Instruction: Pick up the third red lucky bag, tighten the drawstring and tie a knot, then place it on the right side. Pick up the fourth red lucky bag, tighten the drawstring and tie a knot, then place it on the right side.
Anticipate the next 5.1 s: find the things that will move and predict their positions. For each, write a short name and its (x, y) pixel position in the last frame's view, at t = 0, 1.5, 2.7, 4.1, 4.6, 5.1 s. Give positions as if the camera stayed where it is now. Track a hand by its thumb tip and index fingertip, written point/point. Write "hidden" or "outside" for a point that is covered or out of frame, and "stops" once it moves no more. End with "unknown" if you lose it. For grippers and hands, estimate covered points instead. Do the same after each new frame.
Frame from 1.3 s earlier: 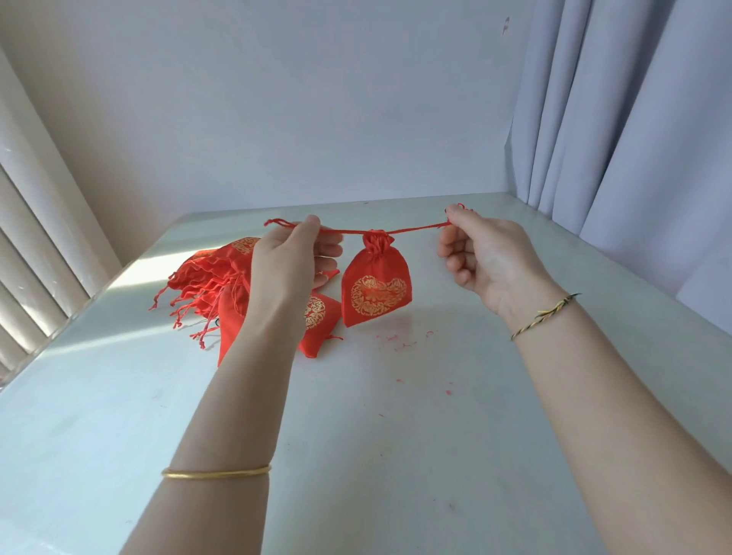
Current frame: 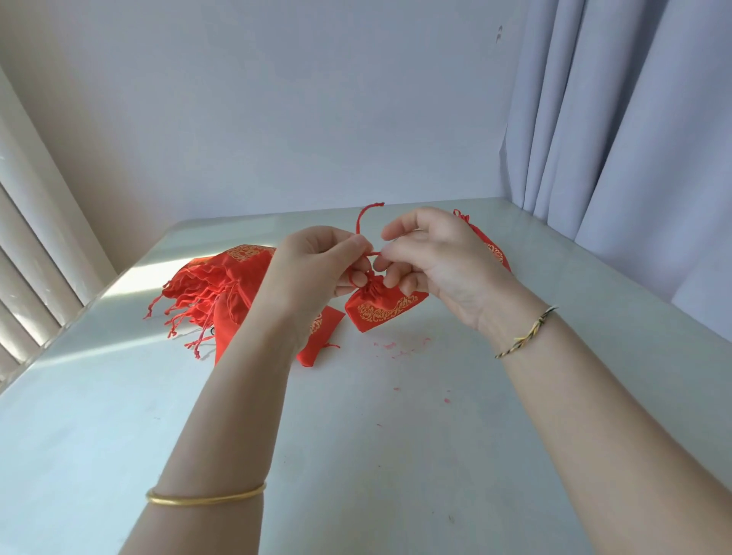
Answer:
red drawstring bag with gold emblem: (383, 302) (388, 321) (412, 309) (487, 271) (487, 271) hidden
red drawstring bag with gold emblem: (319, 326) (319, 326) (319, 326) (319, 326) (313, 280) (375, 307)
left hand: (360, 239)/(372, 251) (353, 250)/(366, 246) (360, 244)/(368, 252) (258, 281)/(224, 253) (317, 242)/(333, 218) (341, 270)/(345, 266)
right hand: (383, 251)/(383, 239) (371, 252)/(384, 257) (408, 261)/(423, 248) (410, 282)/(414, 265) (362, 257)/(364, 202) (403, 265)/(393, 246)

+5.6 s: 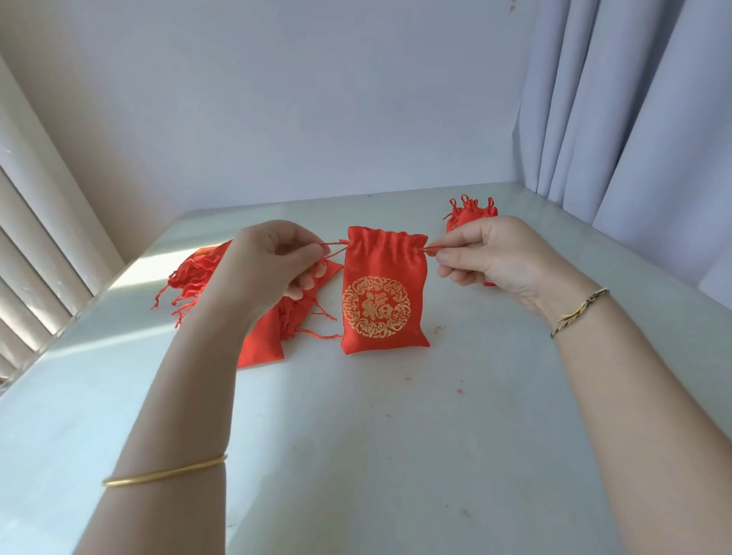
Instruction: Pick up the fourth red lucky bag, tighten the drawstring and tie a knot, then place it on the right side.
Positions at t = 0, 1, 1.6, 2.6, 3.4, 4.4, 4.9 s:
red drawstring bag with gold emblem: (382, 294) (384, 293) (368, 294) (373, 317) (371, 317) (365, 315) (368, 307)
left hand: (315, 251)/(327, 256) (311, 230)/(304, 267) (299, 155)/(316, 192) (358, 192)/(377, 192) (371, 226)/(382, 196) (353, 214)/(361, 215) (327, 220)/(322, 248)
right hand: (435, 254)/(426, 250) (456, 216)/(458, 233) (445, 163)/(445, 187) (386, 199)/(385, 205) (397, 205)/(374, 209) (401, 192)/(408, 219) (438, 185)/(445, 222)

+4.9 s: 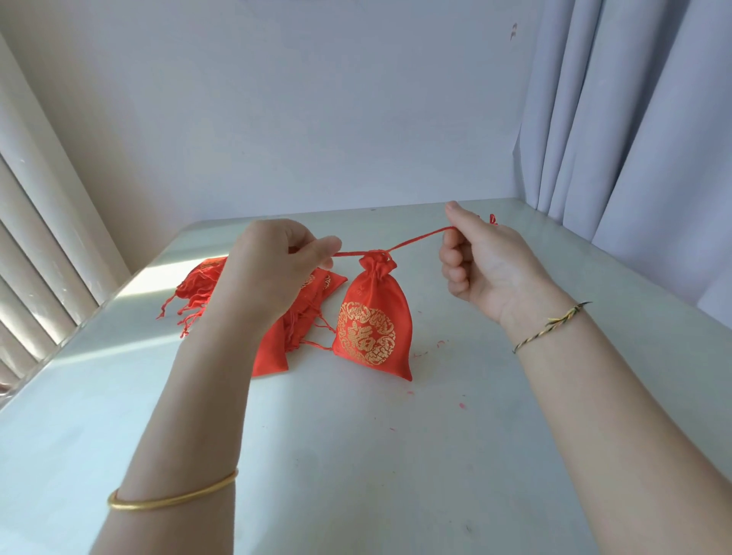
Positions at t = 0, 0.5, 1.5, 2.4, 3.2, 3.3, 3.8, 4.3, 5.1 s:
red drawstring bag with gold emblem: (373, 320) (373, 320) (357, 341) (360, 335) (380, 325) (382, 326) (385, 325) (382, 320) (396, 310)
left hand: (335, 235)/(329, 262) (314, 243)/(317, 263) (387, 238)/(397, 254) (347, 233)/(359, 224) (339, 234)/(377, 225) (362, 241)/(397, 233) (391, 242)/(388, 233) (366, 231)/(371, 235) (360, 246)/(374, 253)
right hand: (442, 203)/(449, 239) (445, 217)/(455, 238) (406, 170)/(388, 206) (364, 254)/(357, 248) (392, 243)/(398, 254) (393, 243)/(404, 253) (388, 242)/(396, 252) (394, 246)/(394, 244) (410, 241)/(412, 239)

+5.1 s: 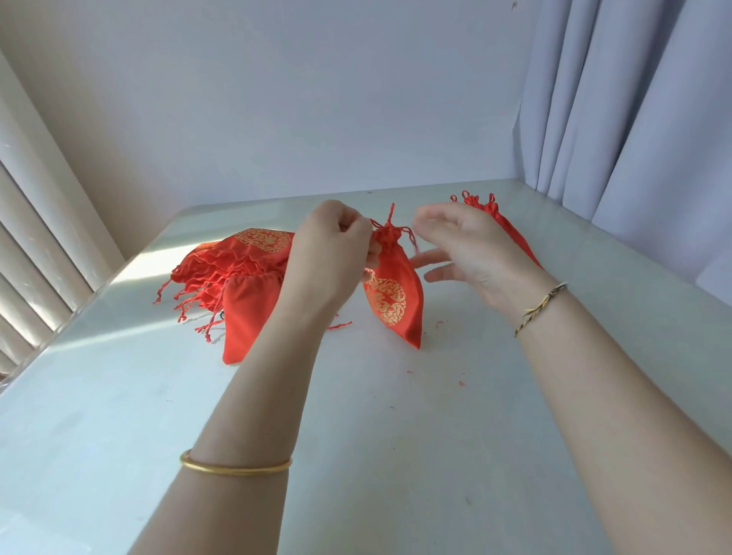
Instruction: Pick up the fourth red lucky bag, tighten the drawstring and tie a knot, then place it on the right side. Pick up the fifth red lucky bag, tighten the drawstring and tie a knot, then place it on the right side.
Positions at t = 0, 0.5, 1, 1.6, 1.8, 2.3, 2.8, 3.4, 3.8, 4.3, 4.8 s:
red drawstring bag with gold emblem: (393, 288) (495, 273) (523, 249) (515, 246) stops
small plain red drawstring bag: (247, 314) (247, 314) (247, 314) (247, 314) (247, 314) (257, 320) (380, 293) (385, 291) (392, 275) (385, 317) (383, 329)
left hand: (356, 225)/(371, 233) (451, 232)/(436, 233) (480, 270)/(481, 257) (290, 253)/(299, 231) (217, 275)/(217, 262) (249, 291)/(241, 287) (363, 272)/(357, 262) (330, 268)/(334, 272) (333, 246)/(332, 266) (359, 246)/(390, 230) (378, 236)/(392, 251)
right hand: (407, 220)/(409, 219) (511, 275)/(501, 276) (512, 255)/(539, 235) (392, 267)/(391, 241) (314, 295)/(311, 276) (288, 296)/(291, 277) (391, 255)/(384, 260) (423, 243)/(415, 264) (458, 232)/(451, 243) (416, 195)/(412, 220) (395, 220)/(373, 245)

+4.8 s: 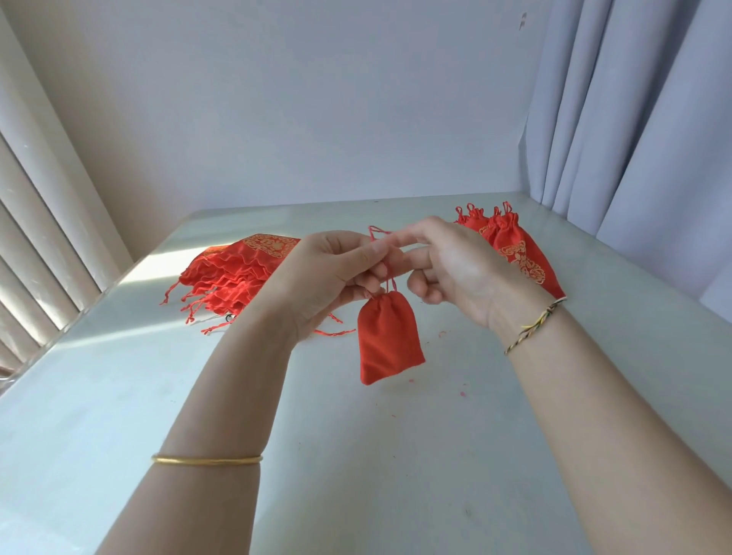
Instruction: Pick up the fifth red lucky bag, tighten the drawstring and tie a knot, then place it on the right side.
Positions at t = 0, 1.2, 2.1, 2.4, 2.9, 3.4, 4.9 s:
small plain red drawstring bag: (388, 336) (366, 320) (373, 307) (371, 305) (358, 312) (385, 326) (375, 308)
left hand: (385, 245)/(398, 260) (365, 252)/(387, 232) (343, 250)/(351, 241) (315, 252)/(320, 264) (353, 244)/(356, 248) (391, 261)/(390, 276) (365, 270)/(357, 239)
right hand: (403, 230)/(380, 254) (380, 260)/(375, 266) (399, 242)/(407, 264) (412, 260)/(422, 271) (397, 242)/(411, 263) (396, 216)/(382, 238) (375, 262)/(369, 271)

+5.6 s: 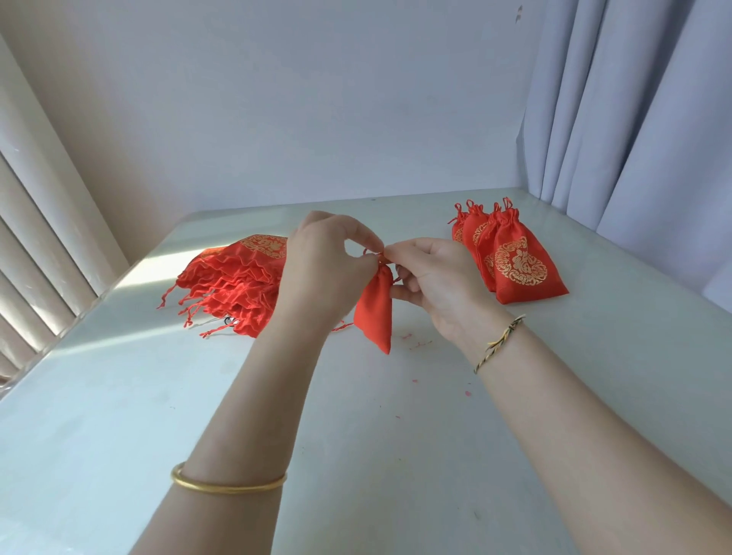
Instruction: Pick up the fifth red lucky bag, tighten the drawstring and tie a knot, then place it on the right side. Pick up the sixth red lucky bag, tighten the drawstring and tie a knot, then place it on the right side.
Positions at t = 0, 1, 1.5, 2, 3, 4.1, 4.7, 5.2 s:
small plain red drawstring bag: (375, 308) (387, 308) (427, 316) (584, 296) (550, 279) stops
red drawstring bag with gold emblem: (258, 248) (258, 248) (258, 248) (258, 248) (258, 248) (406, 305) (404, 294) (383, 291)
left hand: (370, 253)/(386, 241) (353, 271)/(354, 280) (382, 268)/(382, 276) (493, 281)/(487, 275) (314, 262)/(324, 233) (373, 262)/(372, 238) (327, 245)/(336, 248) (320, 228)/(333, 235)
right hand: (383, 253)/(384, 262) (409, 259)/(412, 262) (399, 261)/(412, 254) (559, 289)/(558, 288) (454, 276)/(471, 252) (400, 254)/(396, 241) (451, 240)/(439, 249) (430, 243)/(426, 220)

